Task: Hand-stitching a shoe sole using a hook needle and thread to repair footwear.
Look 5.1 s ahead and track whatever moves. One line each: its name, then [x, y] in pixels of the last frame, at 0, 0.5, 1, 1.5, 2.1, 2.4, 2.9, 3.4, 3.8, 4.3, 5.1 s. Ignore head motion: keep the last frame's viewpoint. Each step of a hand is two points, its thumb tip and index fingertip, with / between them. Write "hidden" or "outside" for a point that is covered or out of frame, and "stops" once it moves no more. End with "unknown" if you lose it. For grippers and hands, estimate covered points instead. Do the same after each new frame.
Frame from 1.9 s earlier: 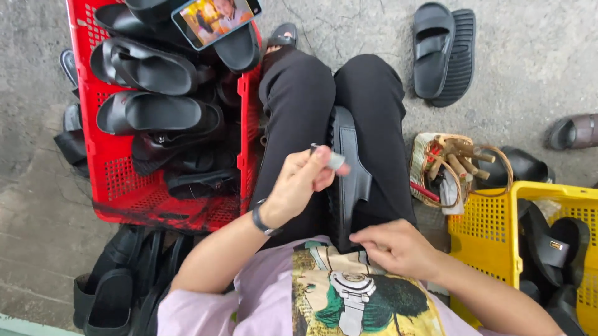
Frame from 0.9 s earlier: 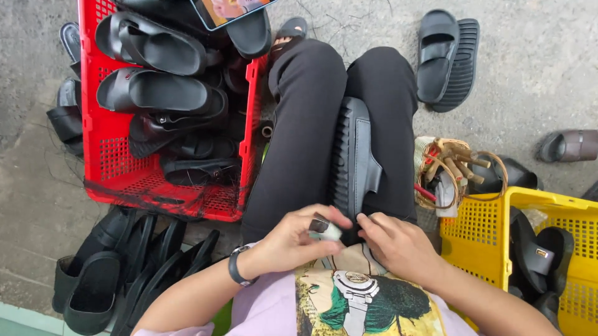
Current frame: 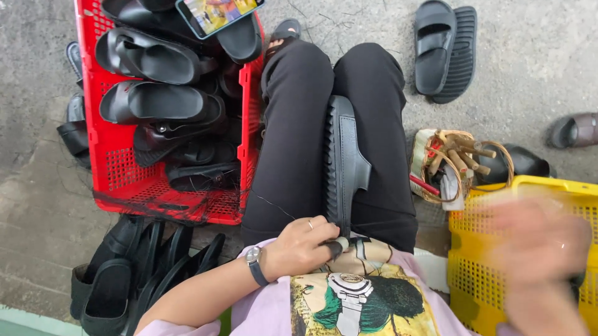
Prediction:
wooden-handled hook needle: [371, 235] [375, 240] [371, 217] [357, 216] [382, 228] [376, 226] [375, 231] [375, 236] [371, 214] [361, 224] [374, 242]
black stitching thread: [276, 206] [288, 198] [303, 188] [285, 196] [268, 204] [274, 203] [376, 193] hidden hidden hidden [269, 205]
left hand: [337, 248]/[336, 247] [324, 216]/[331, 205] [279, 140]/[266, 131] [342, 230]/[332, 192] [334, 224]/[331, 213] [346, 234]/[339, 237] [334, 232]/[318, 220] [320, 137]/[335, 152] [333, 234]/[327, 188] [327, 247]/[338, 235] [337, 242]/[332, 242]
right hand: [516, 220]/[503, 224] [376, 248]/[365, 242] [378, 231]/[356, 211] [358, 228]/[350, 214] [383, 240]/[355, 213] [386, 236]/[375, 220] [449, 218]/[428, 204] [371, 241]/[358, 227] [377, 228]/[353, 209] [360, 231]/[357, 213] [383, 253]/[369, 244]

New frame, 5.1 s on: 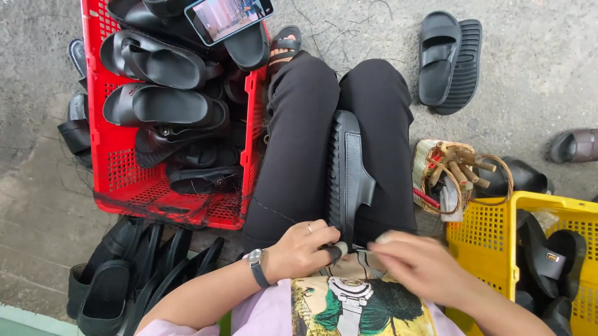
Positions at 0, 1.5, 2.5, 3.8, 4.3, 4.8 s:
wooden-handled hook needle: [376, 250] [359, 218] [373, 227] [372, 213] [365, 215] [360, 224]
left hand: [339, 251]/[334, 250] [341, 232]/[333, 199] [348, 237]/[337, 242] [320, 203]/[327, 175] [339, 230]/[330, 198] [330, 249]/[337, 239]
right hand: [384, 261]/[370, 252] [367, 234]/[353, 210] [394, 256]/[375, 222] [377, 226]/[354, 206] [375, 232]/[351, 207] [360, 231]/[355, 211]

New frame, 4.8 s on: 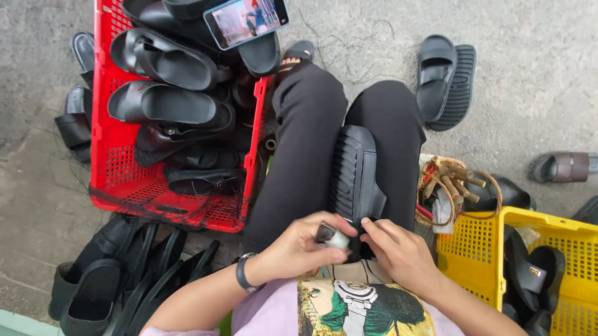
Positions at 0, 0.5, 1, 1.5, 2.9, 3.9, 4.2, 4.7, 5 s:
wooden-handled hook needle: [368, 233] [376, 232] [383, 230] hidden [364, 221] [374, 233] [381, 237] [394, 246] [381, 225]
black stitching thread: hidden [278, 219] [288, 211] [391, 177] hidden hidden [395, 194] [357, 192] [324, 190]
left hand: [341, 257]/[348, 247] [356, 244]/[348, 244] [366, 240]/[360, 244] [346, 248]/[330, 219] [348, 235]/[347, 195] [354, 241]/[340, 244] [348, 245]/[329, 213] [340, 144]/[359, 162] [295, 143]/[295, 127]
right hand: [368, 241]/[365, 221] [427, 258]/[400, 237] [389, 241]/[385, 229] [513, 219]/[503, 213] [367, 235]/[360, 217] [386, 245]/[381, 235] [516, 218]/[509, 209] [380, 242]/[366, 231] [387, 235]/[367, 214]

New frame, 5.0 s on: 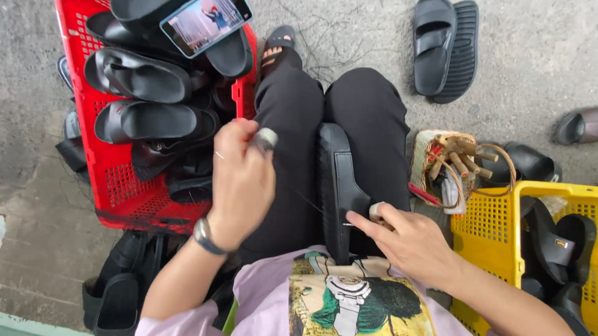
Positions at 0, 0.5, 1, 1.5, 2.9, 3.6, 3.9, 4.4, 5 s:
black slide sandal with ridged sole: [339, 192] [333, 195] [334, 194] [329, 191] [336, 192] [326, 195] [322, 195] [324, 195] [335, 190]
wooden-handled hook needle: [370, 223] [366, 219] [353, 219] [376, 232] [369, 211] [350, 213] [347, 212] [343, 211] hidden
black stitching thread: [301, 197] [287, 203] [276, 208] [265, 213] [310, 200] hidden hidden hidden hidden
left hand: [266, 151]/[263, 135] [333, 234]/[319, 194] [320, 240]/[328, 222] [342, 232]/[339, 233] [293, 193]/[299, 162] [323, 235]/[312, 230] [320, 230]/[317, 212] [331, 233]/[315, 204] [344, 229]/[333, 210]
right hand: [378, 232]/[353, 213] [376, 229]/[346, 209] [357, 232]/[352, 213] [391, 240]/[378, 227] [377, 220]/[351, 202] [355, 225]/[347, 208] [359, 227]/[344, 212] [356, 222]/[337, 208] [422, 221]/[386, 200]

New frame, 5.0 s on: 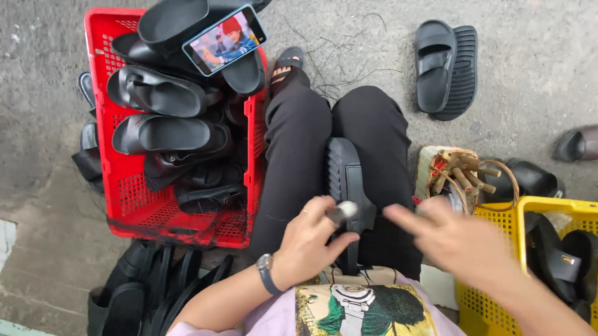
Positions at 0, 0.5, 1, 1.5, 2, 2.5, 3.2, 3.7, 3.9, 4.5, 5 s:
black slide sandal with ridged sole: [348, 198] [355, 197] [355, 199] [360, 195] [360, 195] [349, 202] [341, 204] [335, 199] [343, 203] stops
wooden-handled hook needle: hidden hidden [393, 250] [423, 191] [404, 201] [376, 216] [359, 219] [373, 225] [378, 228] [381, 212] [376, 220]
black stitching thread: hidden [390, 217] [356, 216] [319, 215] [398, 199] [392, 202] [384, 206] [267, 215] [277, 211] [296, 191] [315, 171]
left hand: [352, 237]/[342, 218] [342, 248]/[329, 248] [328, 204]/[342, 201] [228, 195]/[198, 189] [216, 233]/[172, 223] [348, 240]/[336, 180] [336, 246]/[315, 242] [348, 237]/[335, 229] [352, 235]/[342, 240] [339, 231]/[338, 239] [290, 124]/[290, 142]
right hand: [428, 232]/[394, 210] [518, 217]/[514, 215] [384, 252]/[373, 239] [431, 200]/[425, 193] [458, 198]/[465, 198] [382, 227]/[358, 208] [362, 230]/[359, 210] [427, 240]/[410, 220] [390, 236]/[384, 223] [376, 233]/[374, 191] [372, 229]/[366, 203]

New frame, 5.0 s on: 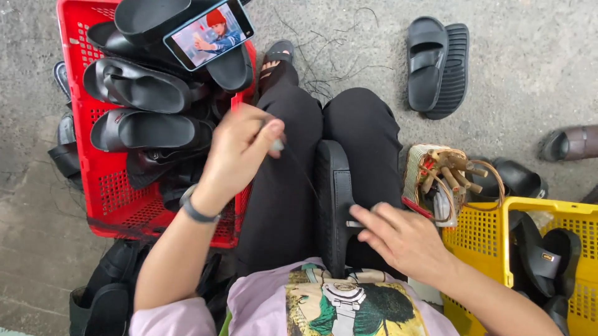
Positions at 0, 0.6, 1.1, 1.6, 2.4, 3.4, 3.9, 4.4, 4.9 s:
wooden-handled hook needle: [366, 225] [354, 214] [367, 218] [349, 216] [367, 222] [379, 236] [368, 210] [354, 211] [377, 216]
black stitching thread: [304, 175] hidden hidden hidden [266, 215] [314, 189] [294, 197] [276, 204] [259, 210]
left hand: [278, 127]/[278, 145] [330, 231]/[321, 192] [330, 238]/[316, 214] [323, 243]/[303, 244] [334, 233]/[331, 237] [301, 134]/[315, 151] [330, 226]/[320, 185] [324, 248]/[316, 242] [346, 230]/[332, 199]
right hand: [363, 234]/[357, 207] [355, 223]/[345, 205] [371, 231]/[344, 211] [353, 225]/[349, 210] [378, 229]/[373, 217] [369, 230]/[359, 220] [375, 221]/[349, 200] [358, 221]/[355, 203] [378, 222]/[346, 200]

